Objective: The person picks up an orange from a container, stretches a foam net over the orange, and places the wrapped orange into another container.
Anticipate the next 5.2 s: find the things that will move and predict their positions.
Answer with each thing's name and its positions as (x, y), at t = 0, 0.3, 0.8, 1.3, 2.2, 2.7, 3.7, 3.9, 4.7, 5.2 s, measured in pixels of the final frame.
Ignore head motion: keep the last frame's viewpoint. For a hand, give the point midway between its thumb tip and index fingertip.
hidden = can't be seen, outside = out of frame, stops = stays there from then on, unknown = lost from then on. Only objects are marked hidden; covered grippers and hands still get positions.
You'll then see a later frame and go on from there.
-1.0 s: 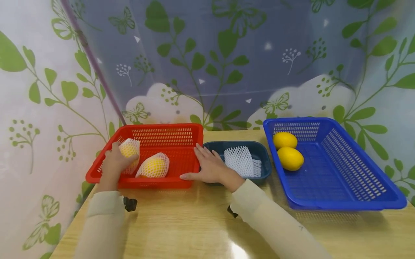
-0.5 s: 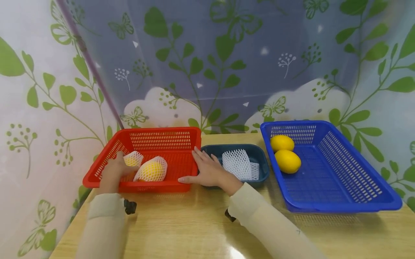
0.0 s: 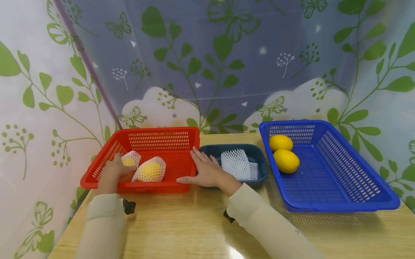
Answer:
left hand: (133, 161) (134, 160) (131, 147) (133, 140) (158, 130) (198, 140) (276, 178) (281, 182) (283, 185) unknown

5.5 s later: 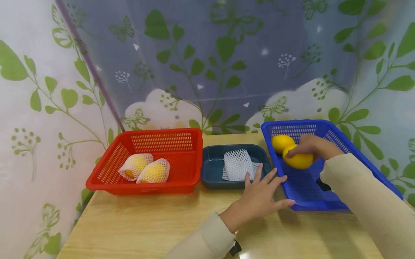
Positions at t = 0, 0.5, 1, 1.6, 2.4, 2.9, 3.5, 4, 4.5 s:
yellow orange: (298, 157) (294, 150) (278, 139) (244, 163) (229, 178) (231, 192) (231, 202) (228, 203) (227, 204)
left hand: (287, 185) (281, 182) (251, 151) (231, 151) (225, 170) (229, 185) (228, 196) stops
right hand: (288, 152) (285, 146) (273, 135) (245, 157) (231, 171) (232, 185) (231, 195) (230, 196) (233, 189)

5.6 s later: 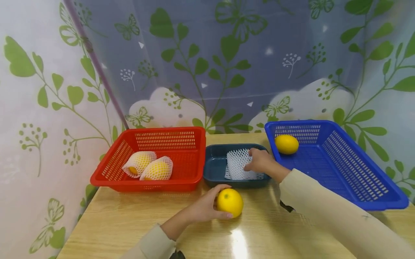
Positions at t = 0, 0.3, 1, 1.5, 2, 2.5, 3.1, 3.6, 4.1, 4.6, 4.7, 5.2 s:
white foam net sleeve: (241, 164) (240, 165) (242, 162) (243, 157) (245, 161) (243, 173) (242, 175) (246, 174) (240, 191) (236, 190) (237, 189) (230, 190)
left hand: (231, 196) (230, 196) (231, 198) (230, 193) (221, 163) (226, 157) (222, 160) (218, 160) (225, 170) (222, 170) (222, 172) (217, 186)
right hand: (245, 160) (246, 164) (247, 156) (249, 151) (252, 156) (247, 167) (245, 162) (254, 138) (234, 161) (238, 172) (238, 173) (240, 178)

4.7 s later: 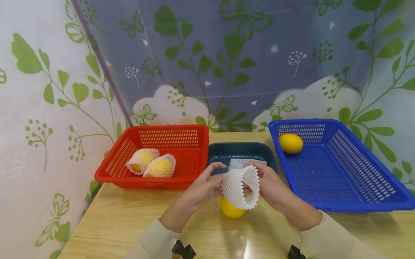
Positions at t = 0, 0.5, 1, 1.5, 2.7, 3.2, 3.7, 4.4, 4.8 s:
yellow orange: (233, 204) (233, 204) (233, 204) (233, 204) (235, 202) (238, 188) (238, 186) (238, 187) (244, 186)
white foam net sleeve: (241, 187) (234, 187) (235, 196) (234, 201) (235, 199) (238, 183) (240, 183) stops
left hand: (225, 170) (220, 184) (220, 194) (220, 198) (223, 191) (227, 175) (227, 174) (227, 175) (230, 176)
right hand: (241, 171) (243, 177) (240, 188) (242, 193) (242, 189) (244, 176) (248, 178) (248, 177) (253, 174)

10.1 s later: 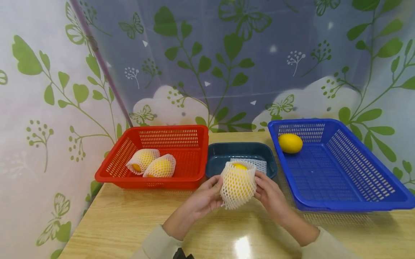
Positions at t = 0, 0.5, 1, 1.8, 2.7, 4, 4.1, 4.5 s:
right hand: (249, 171) (245, 177) (246, 178) (245, 179) (246, 182) (244, 178) (244, 178) (240, 174)

